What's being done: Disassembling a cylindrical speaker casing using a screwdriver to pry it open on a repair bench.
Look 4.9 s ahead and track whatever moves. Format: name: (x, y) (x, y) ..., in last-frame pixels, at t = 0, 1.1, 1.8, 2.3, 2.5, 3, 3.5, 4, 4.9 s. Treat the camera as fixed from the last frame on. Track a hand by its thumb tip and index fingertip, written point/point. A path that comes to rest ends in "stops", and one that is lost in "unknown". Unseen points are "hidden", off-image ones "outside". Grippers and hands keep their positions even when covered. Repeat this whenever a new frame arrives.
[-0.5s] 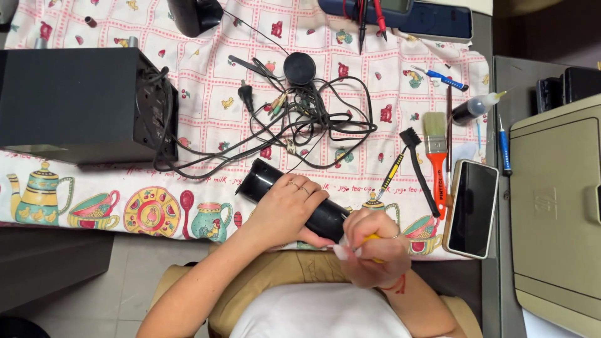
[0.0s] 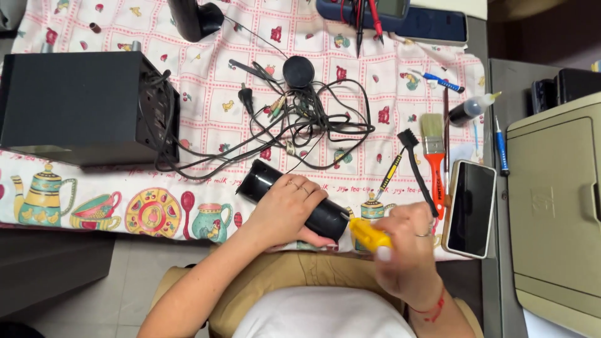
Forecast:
yellow-handled screwdriver: (368, 235) (366, 237) (379, 226) (374, 238) (378, 234) (381, 218) (379, 219) (368, 225) (368, 230)
right hand: (383, 249)/(377, 223) (378, 236)/(361, 232) (415, 247)/(386, 223) (387, 286)/(358, 236) (391, 255)/(360, 232) (379, 228)/(416, 207) (398, 211)/(400, 198) (390, 248)/(366, 252) (385, 228)/(375, 223)

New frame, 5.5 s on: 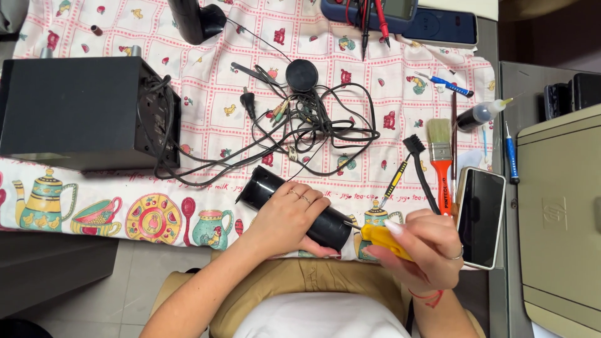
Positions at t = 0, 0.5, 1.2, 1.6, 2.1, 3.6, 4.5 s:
black cylindrical speaker: (296, 209) (296, 206) (296, 206) (295, 206) (295, 206) (298, 206) (312, 176)
yellow-handled screwdriver: (383, 238) (386, 236) (391, 225) (403, 233) (399, 240) (478, 250) (511, 264)
left hand: (337, 256)/(324, 203) (337, 254)/(324, 201) (334, 255)/(325, 199) (334, 255)/(326, 200) (334, 256)/(326, 199) (308, 204)/(328, 201) (363, 169)/(328, 169)
right hand: (369, 246)/(396, 229) (406, 251)/(391, 236) (374, 226)/(391, 213) (386, 227)/(408, 223) (381, 240)/(399, 232) (481, 248)/(503, 246) (517, 258)/(541, 263)

